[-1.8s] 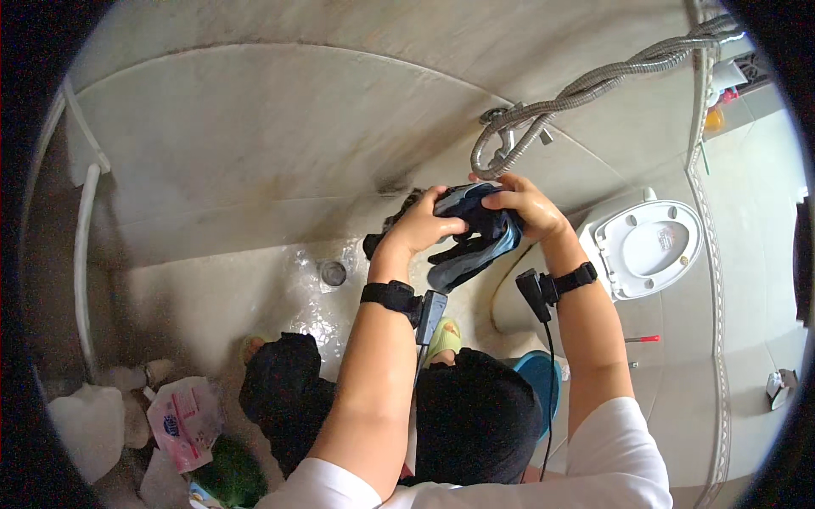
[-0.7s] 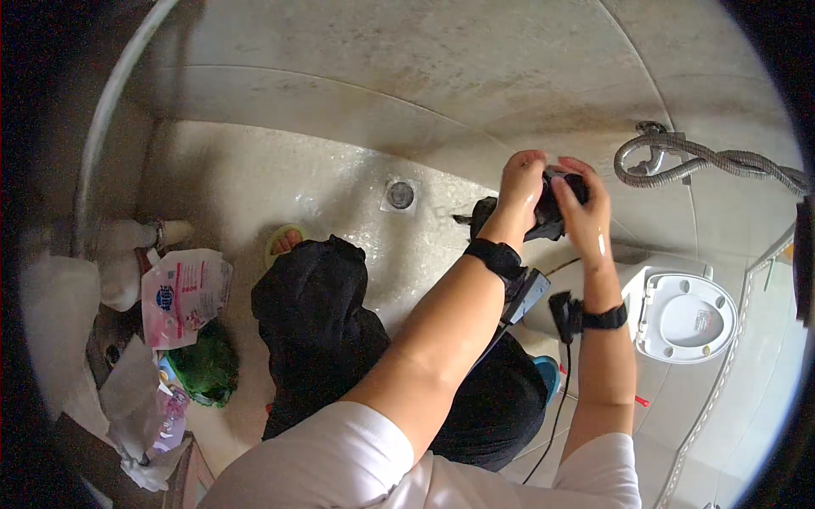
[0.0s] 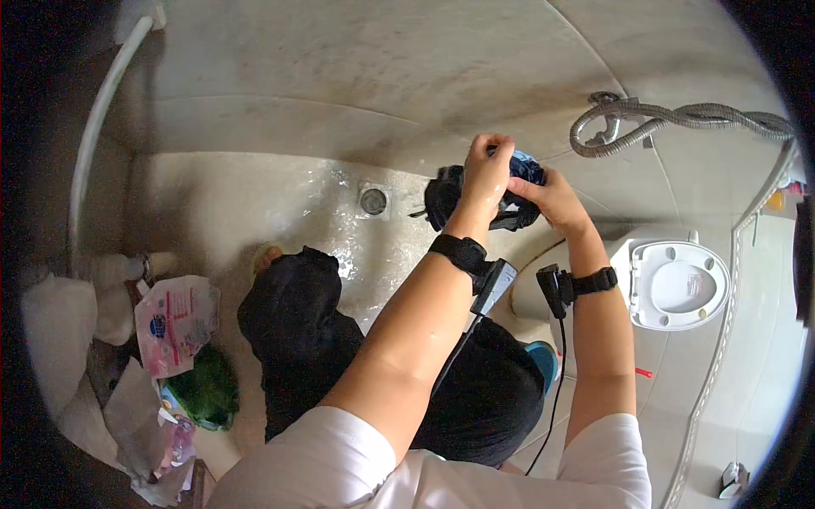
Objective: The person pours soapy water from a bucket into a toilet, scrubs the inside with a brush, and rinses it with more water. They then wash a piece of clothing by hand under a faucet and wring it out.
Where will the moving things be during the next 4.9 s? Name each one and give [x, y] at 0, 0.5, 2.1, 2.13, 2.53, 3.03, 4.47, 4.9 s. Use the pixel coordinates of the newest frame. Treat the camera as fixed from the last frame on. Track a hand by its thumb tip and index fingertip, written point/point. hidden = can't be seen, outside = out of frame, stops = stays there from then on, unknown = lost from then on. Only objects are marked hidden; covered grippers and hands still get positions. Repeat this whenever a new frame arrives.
navy and light blue garment: [512, 193] [507, 201] [507, 191] [507, 192] [510, 189] [545, 170] [512, 180] [508, 183]
left hand: [511, 138]/[508, 139] [477, 138]/[508, 161] [508, 163]/[503, 160] [506, 165]/[501, 161] [487, 159]/[483, 156] [548, 172]/[537, 160] [515, 153]/[495, 139] [490, 143]/[507, 153]
right hand: [518, 170]/[518, 167] [539, 227]/[535, 187] [536, 169]/[518, 163] [533, 168]/[513, 163] [541, 173]/[521, 160] [541, 153]/[522, 153] [531, 158]/[517, 158] [516, 173]/[521, 160]

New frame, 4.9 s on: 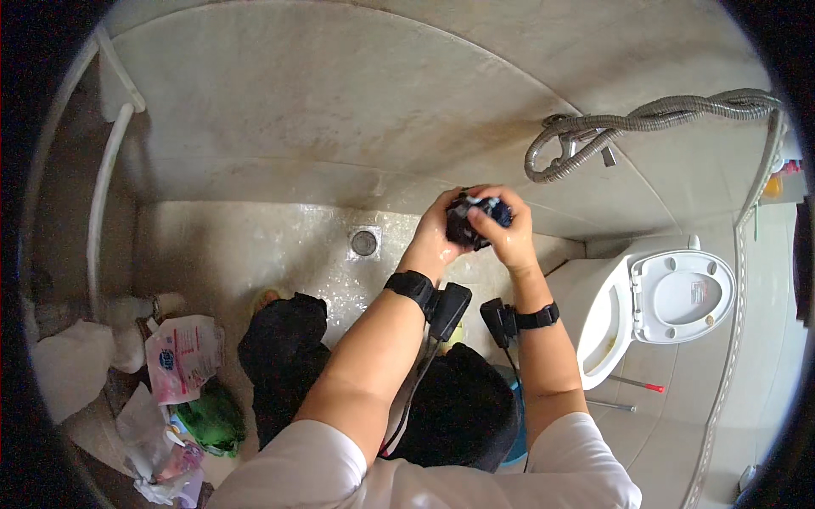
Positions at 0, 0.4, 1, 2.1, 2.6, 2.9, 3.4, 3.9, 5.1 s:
navy and light blue garment: [471, 219] [478, 215] [480, 210] [493, 210] [488, 204] [497, 203] stops
left hand: [453, 181]/[472, 188] [467, 195]/[454, 189] [455, 181]/[479, 195] [479, 177]/[471, 179] [457, 176]/[482, 184] [473, 170]/[495, 175] [490, 185]/[475, 174] [473, 187]/[475, 182] [469, 175]/[479, 185]
right hand: [474, 209]/[479, 195] [488, 191]/[480, 192] [488, 213]/[498, 200] [503, 190]/[500, 180] [501, 193]/[501, 178] [513, 181]/[511, 173] [494, 180]/[476, 179] [500, 192]/[506, 176] [505, 191]/[504, 175]

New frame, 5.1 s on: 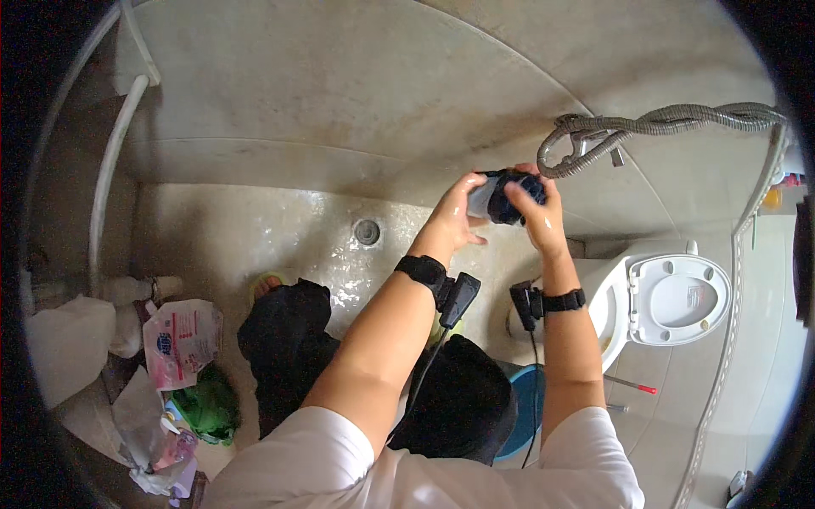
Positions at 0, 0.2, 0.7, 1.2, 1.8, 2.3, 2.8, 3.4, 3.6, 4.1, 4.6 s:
navy and light blue garment: [504, 197] [489, 211] [489, 212] [501, 202] [491, 202] [489, 207] [464, 271] [433, 373] [426, 371] [429, 297] [458, 321]
chrome faucet lever: [616, 157] [616, 157] [616, 157] [616, 157] [616, 157] [606, 153] hidden hidden hidden hidden [569, 140]
left hand: [481, 167]/[488, 178] [477, 165]/[497, 184] [476, 177]/[466, 176] [482, 167]/[478, 163] [470, 180]/[483, 180] [469, 185]/[486, 184] [475, 251]/[466, 235] [439, 372]/[448, 367] [428, 375]/[440, 369] [409, 266]/[435, 278] [473, 327]/[484, 317]
right hand: [516, 185]/[515, 169] [487, 211]/[492, 186] [508, 178]/[499, 180] [519, 181]/[509, 172] [539, 188]/[549, 169] [579, 176]/[609, 149] [492, 240]/[483, 240] [411, 325]/[400, 329] [411, 321]/[397, 323] [453, 298]/[461, 292] [462, 282]/[446, 282]

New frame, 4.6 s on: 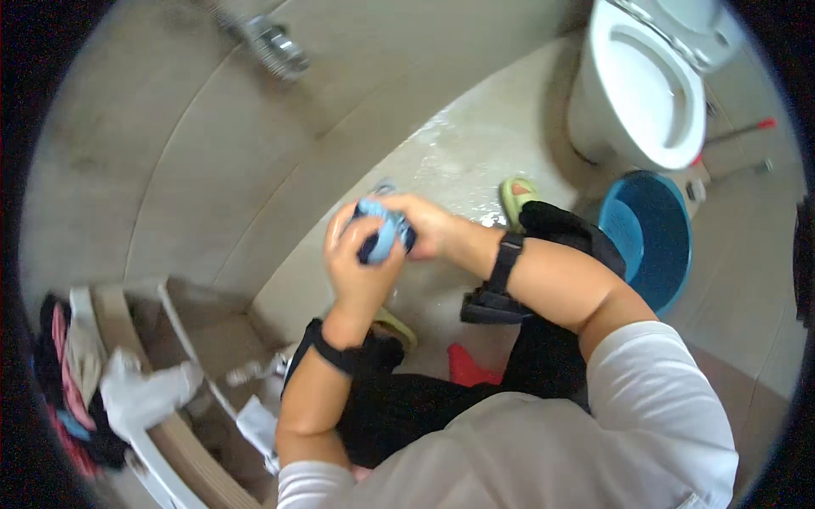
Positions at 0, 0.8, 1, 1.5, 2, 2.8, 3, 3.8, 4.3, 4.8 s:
navy and light blue garment: [383, 232] [426, 332] [433, 318] [407, 211] [637, 237] hidden hidden hidden hidden hidden
left hand: [389, 228]/[376, 217] [456, 362]/[456, 356] [454, 351]/[455, 343] [414, 319]/[420, 311] [434, 309]/[435, 303] [246, 360]/[240, 351] [240, 368]/[236, 361] [255, 358]/[254, 349] [274, 354]/[273, 346] [282, 356]/[281, 348]
right hand: [372, 198]/[360, 211] [406, 319]/[416, 317] [403, 311]/[412, 303] [413, 188]/[418, 179] [664, 202]/[670, 204] [542, 212]/[546, 201] [479, 250]/[480, 239] [455, 272]/[454, 260] [446, 283]/[446, 270] [432, 290]/[428, 277]

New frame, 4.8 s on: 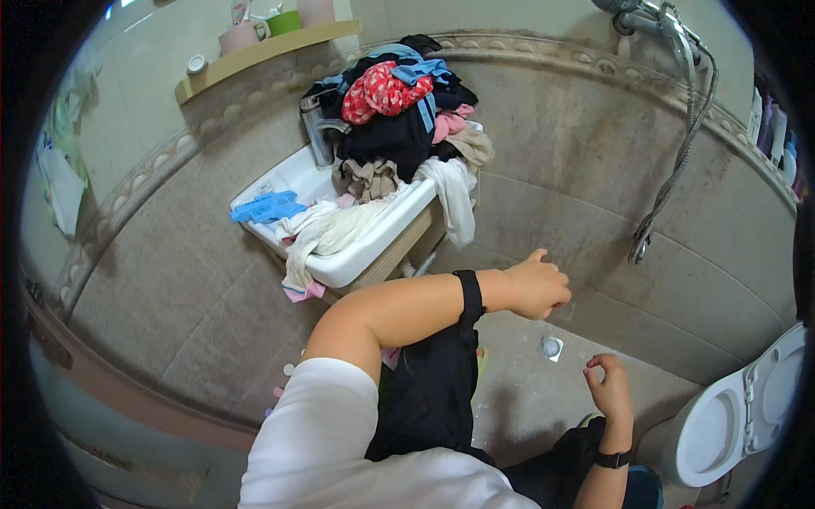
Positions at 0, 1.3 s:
right hand: [588, 370]/[594, 364] [577, 377]/[580, 375]

